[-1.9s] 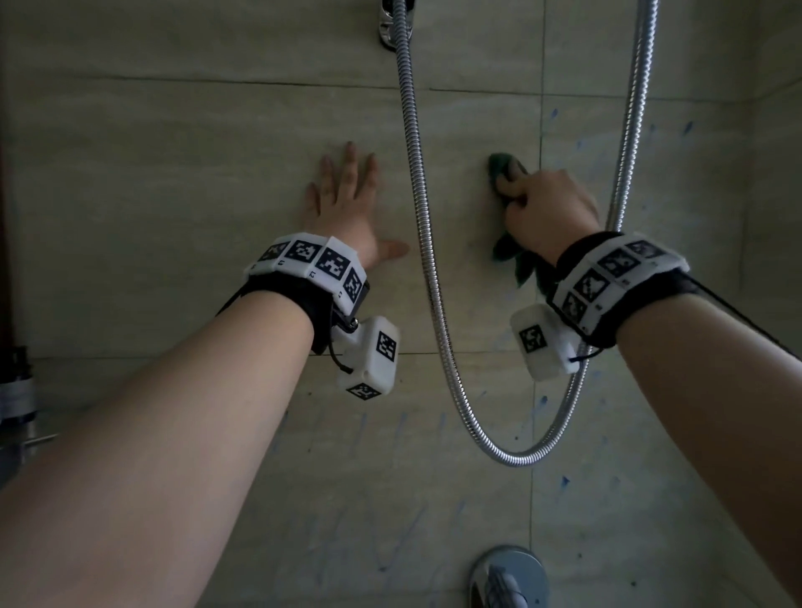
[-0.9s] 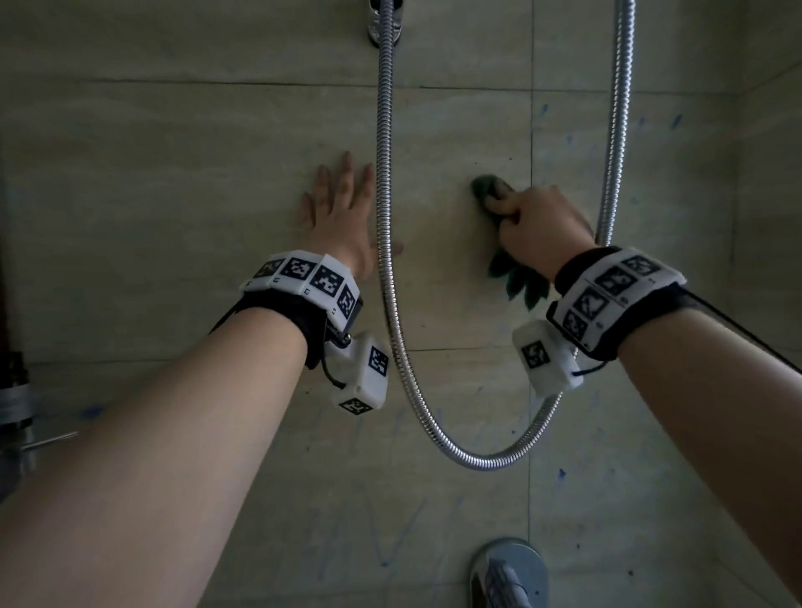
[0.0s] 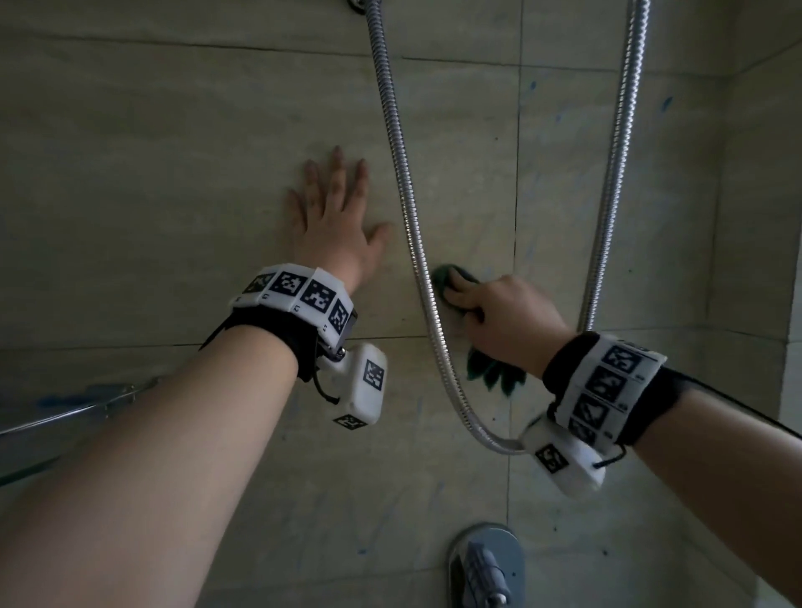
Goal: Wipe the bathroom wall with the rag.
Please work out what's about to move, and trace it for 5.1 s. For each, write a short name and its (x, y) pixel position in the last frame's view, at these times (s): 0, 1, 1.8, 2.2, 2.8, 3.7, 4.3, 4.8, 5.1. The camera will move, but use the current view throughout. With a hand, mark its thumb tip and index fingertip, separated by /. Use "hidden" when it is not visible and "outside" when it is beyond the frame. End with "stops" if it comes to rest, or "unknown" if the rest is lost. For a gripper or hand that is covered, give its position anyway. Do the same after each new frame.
green rag: (476, 328) (465, 331) (460, 290) (479, 289) (491, 298) (496, 341) (438, 348) (407, 351) (464, 285)
left hand: (389, 221)/(360, 158) (397, 243)/(376, 181) (397, 262)/(382, 200) (394, 262)/(381, 203) (400, 264)/(385, 207) (410, 270)/(388, 207) (401, 281)/(385, 217) (358, 271)/(323, 206) (341, 263)/(317, 206)
right hand: (469, 300)/(436, 279) (462, 316)/(439, 283) (463, 278)/(440, 246) (487, 272)/(462, 246) (494, 293)/(479, 252) (490, 342)/(483, 309) (440, 367)/(422, 335) (404, 385)/(384, 360) (474, 282)/(449, 244)

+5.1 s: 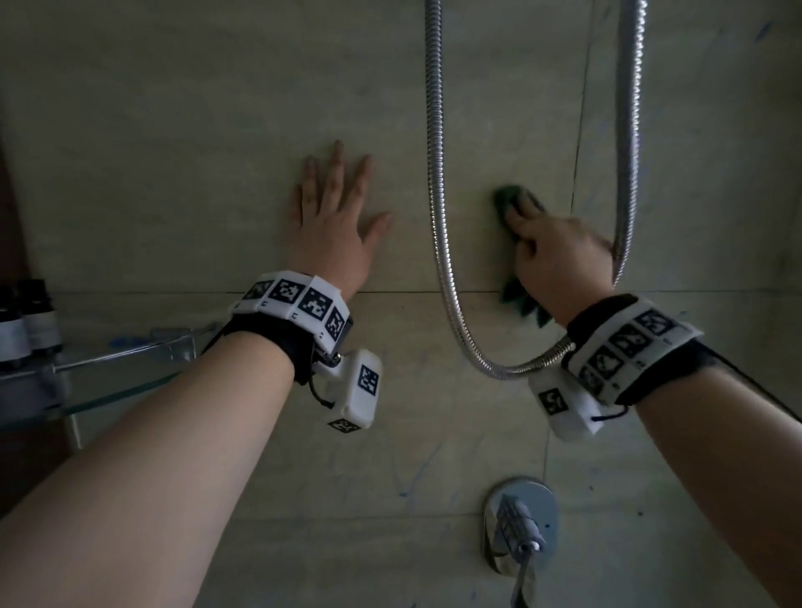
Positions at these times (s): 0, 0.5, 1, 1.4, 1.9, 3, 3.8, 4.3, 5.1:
green rag: (515, 238) (416, 275) (500, 265) (451, 201) (670, 263) (781, 208) (724, 82) (647, 10) (581, 43)
left hand: (388, 212)/(365, 152) (367, 220)/(355, 169) (361, 265)/(373, 250) (371, 135)/(390, 134) (636, 219)/(623, 185) (737, 132)/(726, 135) (531, 54)/(533, 32) (553, 83)/(523, 10) (547, 91)/(520, 15)
right hand: (526, 234)/(501, 195) (432, 294)/(394, 271) (516, 226)/(478, 207) (488, 198)/(451, 120) (702, 249)/(682, 153) outside/(794, 147) (691, 68)/(701, 55) (636, 16)/outside (598, 67)/(563, 61)

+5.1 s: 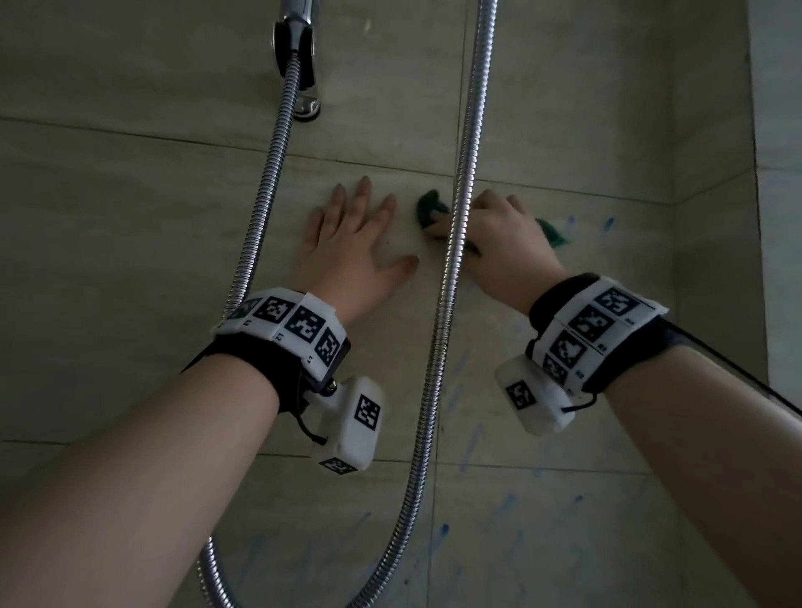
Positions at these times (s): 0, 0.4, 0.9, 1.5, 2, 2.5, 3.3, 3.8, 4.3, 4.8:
green rag: (441, 218) (475, 235) (431, 291) (401, 358) (527, 185) (506, 208) (486, 225) (481, 265) (471, 310) (477, 241)
left hand: (415, 254)/(391, 190) (412, 254)/(389, 190) (384, 249)/(387, 190) (407, 247)/(387, 195) (412, 251)/(387, 197) (412, 251)/(387, 196) (414, 253)/(387, 195) (413, 251)/(386, 193) (437, 234)/(420, 170) (465, 215)/(458, 158)
right hand: (458, 239)/(428, 231) (484, 235)/(446, 220) (455, 300)/(422, 302) (447, 361)/(414, 372) (536, 192)/(517, 162) (524, 221)/(494, 199) (496, 232)/(461, 220) (491, 273)/(471, 280) (505, 329)/(476, 340) (514, 265)/(477, 269)

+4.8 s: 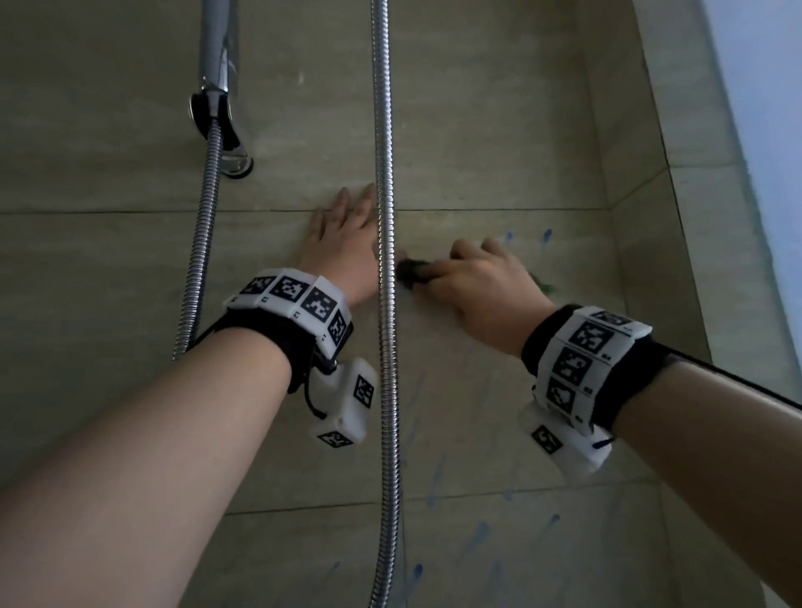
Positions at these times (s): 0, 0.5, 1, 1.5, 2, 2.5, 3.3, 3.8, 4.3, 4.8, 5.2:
green rag: (416, 271) (487, 238) (454, 290) (439, 234) (521, 207) (580, 217) (486, 265) (532, 249) (565, 220) (478, 211) (419, 277)
left hand: (403, 247)/(390, 193) (402, 247)/(389, 194) (399, 247)/(388, 200) (400, 249)/(389, 198) (400, 249)/(387, 198) (401, 249)/(386, 197) (402, 250)/(387, 201) (401, 251)/(386, 204) (401, 254)/(388, 206) (397, 260)/(389, 210) (372, 258)/(383, 216)
right hand: (453, 290)/(422, 297) (495, 245)/(473, 240) (472, 307)/(445, 312) (460, 247)/(420, 232) (518, 237)/(505, 234) (586, 251)/(563, 232) (515, 280)/(478, 260) (554, 275)/(521, 254) (568, 248)/(554, 237) (497, 242)/(461, 209) (437, 293)/(398, 294)

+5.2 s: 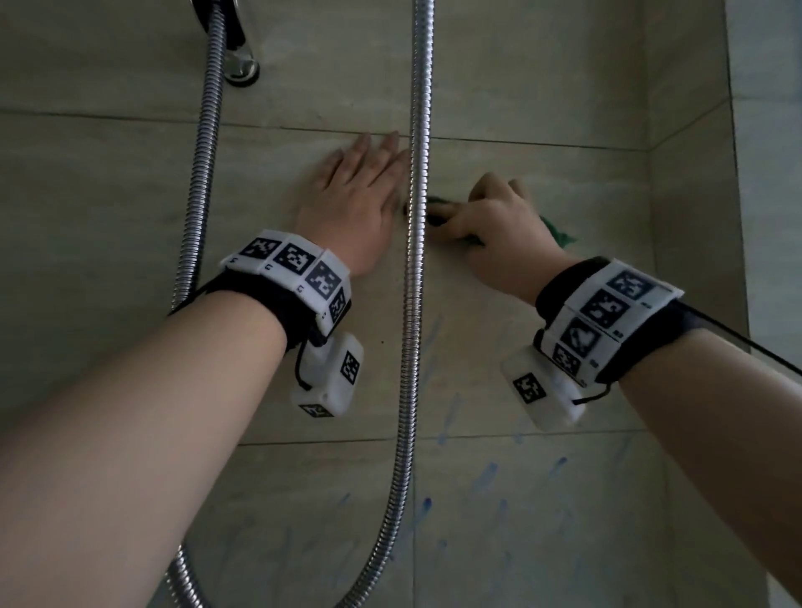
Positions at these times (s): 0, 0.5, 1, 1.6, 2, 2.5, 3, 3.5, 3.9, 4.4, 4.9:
green rag: (441, 213) (507, 181) (509, 215) (492, 264) (524, 209) (601, 195) (539, 235) (513, 274) (652, 246) (623, 241) (546, 212)
left hand: (391, 190)/(405, 143) (423, 197)/(408, 145) (437, 207)/(405, 145) (457, 198)/(456, 147) (477, 210)/(459, 149) (479, 211)/(460, 149) (481, 218)/(465, 157) (480, 220)/(466, 160) (489, 234)/(477, 173) (486, 255)/(478, 192) (464, 262)/(466, 205)
right hand: (460, 231)/(416, 232) (538, 200)/(495, 182) (536, 231)/(503, 219) (506, 288)/(501, 306) (533, 242)/(511, 224) (606, 233)/(585, 201) (546, 284)/(527, 259) (528, 307)/(510, 300) (619, 280)/(620, 281) (607, 284)/(595, 258) (567, 257)/(529, 213)

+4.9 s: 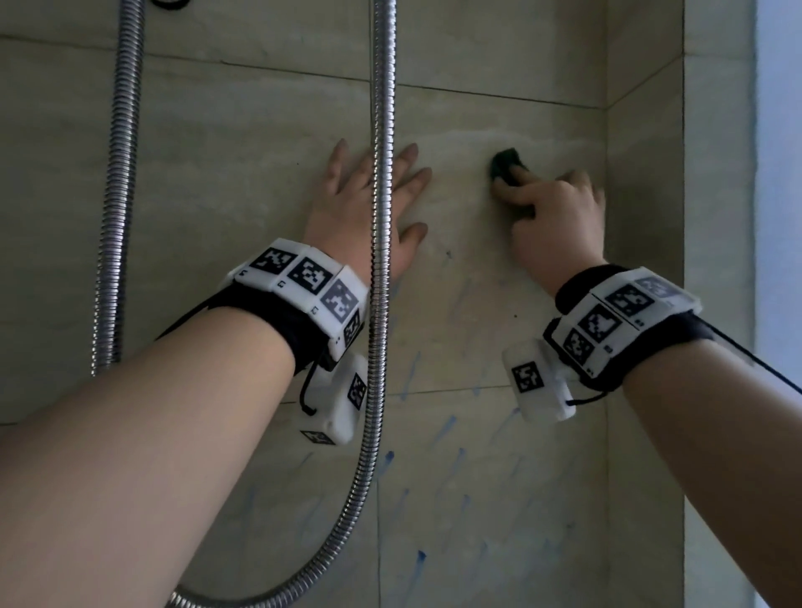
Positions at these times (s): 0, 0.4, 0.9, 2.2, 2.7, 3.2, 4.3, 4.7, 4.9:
green rag: (506, 168) (502, 180) (490, 196) (442, 244) (395, 289) (379, 275) (395, 303) (391, 295) (402, 261)
left hand: (425, 219)/(427, 159) (397, 224)/(399, 164) (385, 227)/(386, 166) (359, 210)/(339, 138) (351, 217)/(328, 144) (350, 220)/(329, 144) (363, 230)/(342, 161) (362, 232)/(349, 170) (361, 234)/(350, 172)
right hand: (526, 214)/(490, 169) (509, 193)/(506, 159) (502, 212)/(489, 175) (469, 263)/(440, 253) (420, 304)/(376, 306) (410, 291)/(369, 302) (429, 322)/(383, 317) (423, 317)/(372, 308) (435, 276)/(401, 269)

